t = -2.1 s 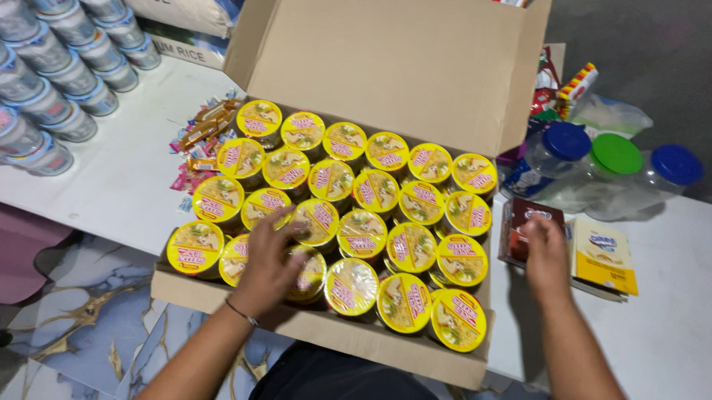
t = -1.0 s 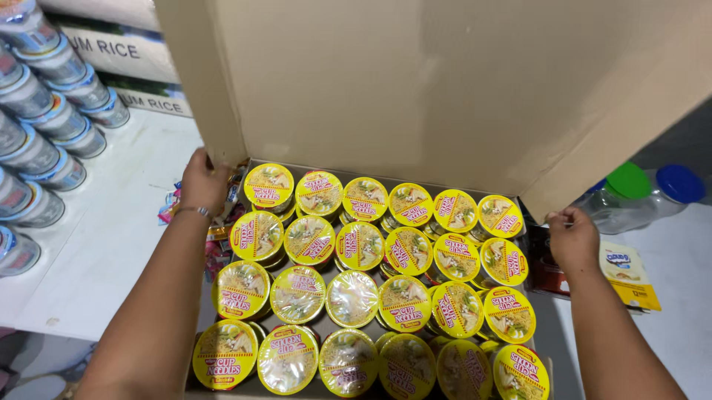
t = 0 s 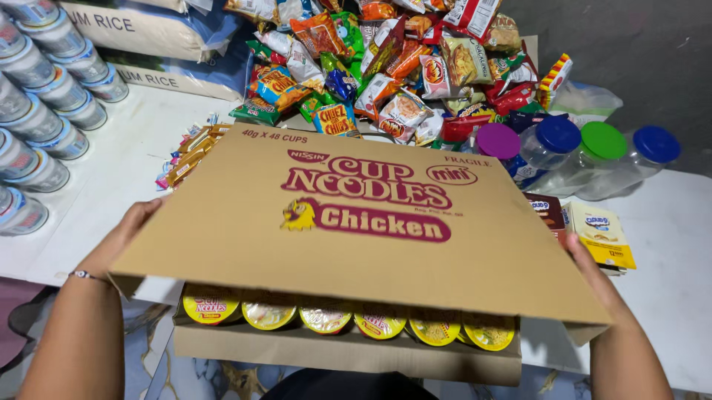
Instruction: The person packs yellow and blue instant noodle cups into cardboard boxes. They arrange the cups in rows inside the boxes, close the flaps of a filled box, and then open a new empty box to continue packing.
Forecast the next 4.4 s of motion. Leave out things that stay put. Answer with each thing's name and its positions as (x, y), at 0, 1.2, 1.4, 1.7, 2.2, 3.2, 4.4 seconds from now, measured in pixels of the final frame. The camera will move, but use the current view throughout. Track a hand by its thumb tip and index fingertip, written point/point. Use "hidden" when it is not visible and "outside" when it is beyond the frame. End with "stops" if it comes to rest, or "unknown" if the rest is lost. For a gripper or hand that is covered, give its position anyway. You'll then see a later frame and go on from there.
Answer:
left hand: (163, 215)/(179, 217) (186, 263)/(193, 249) (191, 268)/(198, 255) (197, 268)/(203, 261) (204, 273)/(199, 269) (205, 274)/(199, 272) (243, 237)/(264, 244)
right hand: (569, 235)/(536, 235) (538, 290)/(530, 293) (533, 291)/(524, 293) (519, 298)/(527, 296) (516, 294)/(528, 294) (503, 320)/(520, 298) (482, 241)/(463, 253)

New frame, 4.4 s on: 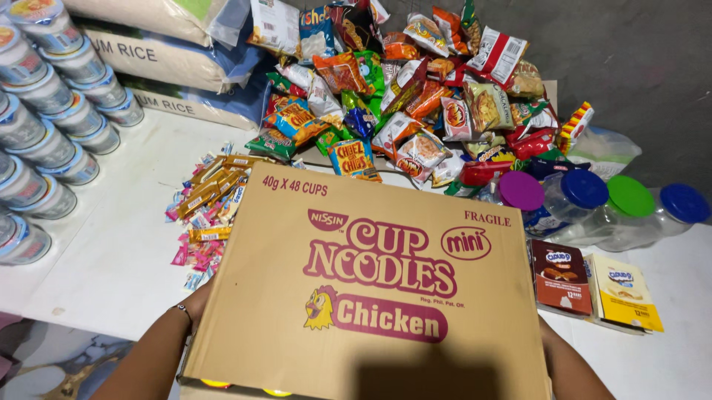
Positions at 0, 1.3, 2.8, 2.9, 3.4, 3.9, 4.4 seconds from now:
Chicken Cup Noodles cardboard box: (376, 283) (376, 279) (209, 392) outside outside outside outside
left hand: (256, 264)/(276, 271) (267, 245)/(289, 255) outside outside outside outside outside
right hand: (498, 281)/(477, 291) (472, 247)/(451, 259) (320, 257)/(312, 274) (286, 261)/(281, 279) (153, 292)/(162, 313) (59, 323)/(77, 343) (26, 369)/(46, 385)

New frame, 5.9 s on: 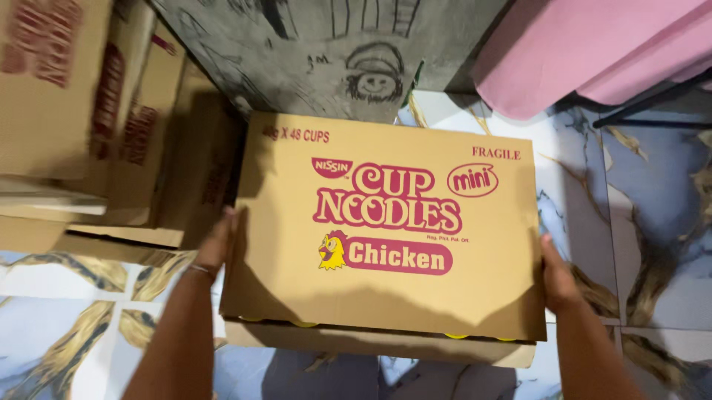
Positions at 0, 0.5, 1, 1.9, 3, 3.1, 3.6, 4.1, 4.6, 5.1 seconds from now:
Chicken Cup Noodles cardboard box: (386, 231) (394, 225) (399, 234) outside stops
Bulalo Cup Noodles cardboard box: (44, 89) (44, 89) (44, 89) (44, 89) (44, 89) (287, 240) (253, 234) (216, 265) (230, 315) (451, 324)
left hand: (230, 207)/(244, 213) (263, 228)/(251, 245) (291, 272)/(264, 243) outside (174, 341)/(167, 326) (137, 315)/(125, 300) (72, 295)/(84, 300) (41, 348)/(65, 343) (59, 355)/(80, 361) (250, 244)/(259, 245)
right hand: (548, 237)/(518, 248) (523, 247)/(530, 261) (502, 283)/(528, 261) outside (434, 389)/(435, 371) (442, 351)/(448, 338) (418, 292)/(426, 301) (376, 333)/(399, 327) (397, 370)/(399, 344) outside

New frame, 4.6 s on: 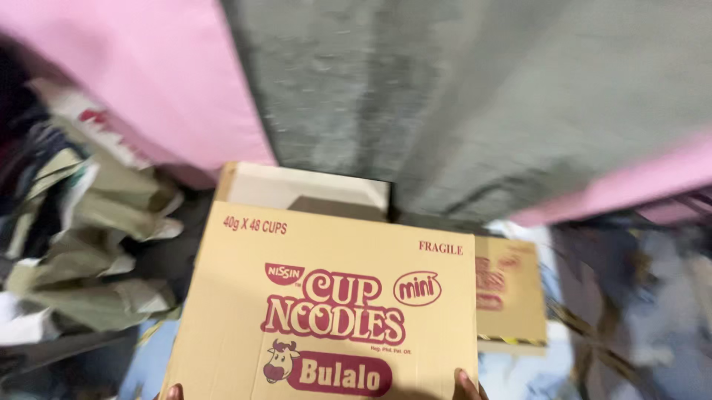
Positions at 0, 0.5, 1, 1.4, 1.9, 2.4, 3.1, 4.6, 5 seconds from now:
Bulalo Cup Noodles cardboard box: (332, 317) (470, 307) (626, 394) outside outside outside outside outside outside
left hand: (190, 359)/(195, 369) (348, 263)/(344, 267) (491, 281)/(475, 272) (678, 362)/(641, 347) outside outside outside outside outside
right hand: (457, 345)/(449, 335) outside outside outside outside outside outside unknown

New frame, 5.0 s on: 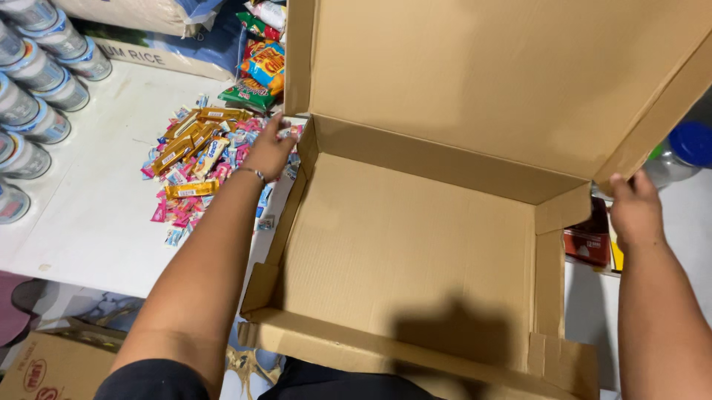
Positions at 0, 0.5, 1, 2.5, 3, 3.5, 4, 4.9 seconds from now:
Bulalo Cup Noodles cardboard box: (423, 217) (432, 222) (420, 228) (408, 212) stops
blue-lidded noodle cup: outside outside outside outside outside outside outside (226, 210)
blue-lidded noodle cup: outside outside outside outside outside outside outside (328, 201)
left hand: (296, 136)/(287, 109) (272, 276)/(271, 251) (249, 275)/(259, 255) (16, 265)/(8, 249) outside outside outside (227, 235)/(205, 197)
right hand: (617, 175)/(617, 165) (578, 314)/(574, 309) (559, 309)/(541, 313) (162, 179)/(163, 153) outside outside outside (319, 225)/(340, 211)

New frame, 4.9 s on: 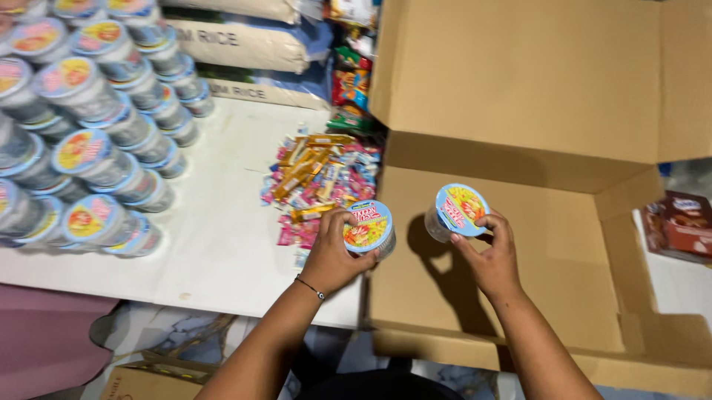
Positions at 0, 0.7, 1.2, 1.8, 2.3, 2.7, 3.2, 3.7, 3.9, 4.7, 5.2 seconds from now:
blue-lidded noodle cup: (367, 229) (408, 190) (403, 175) (402, 168) (402, 168) (402, 168) (405, 167) (405, 167) (409, 167) (393, 170) (393, 170)
blue-lidded noodle cup: (458, 212) (479, 211) (480, 210) (479, 206) (453, 180) (444, 174) (442, 173) (442, 172) (444, 174) (435, 176) (435, 176)
left hand: (374, 252)/(351, 218) (425, 205)/(397, 181) (413, 192)/(393, 171) (434, 243)/(421, 224) (441, 307)/(443, 297) (440, 303)/(439, 297) (412, 188)/(411, 173) (406, 185)/(410, 175) (415, 196)/(414, 178) (255, 264)/(257, 251) (71, 223)/(14, 205)
right hand: (454, 236)/(478, 221) (474, 229)/(495, 219) (475, 230)/(495, 220) (473, 226)/(493, 217) (451, 199)/(468, 184) (444, 194)/(458, 177) (436, 194)/(449, 173) (440, 196)/(446, 173) (445, 212)/(453, 188) (374, 219)/(368, 208) (152, 183)/(145, 145)

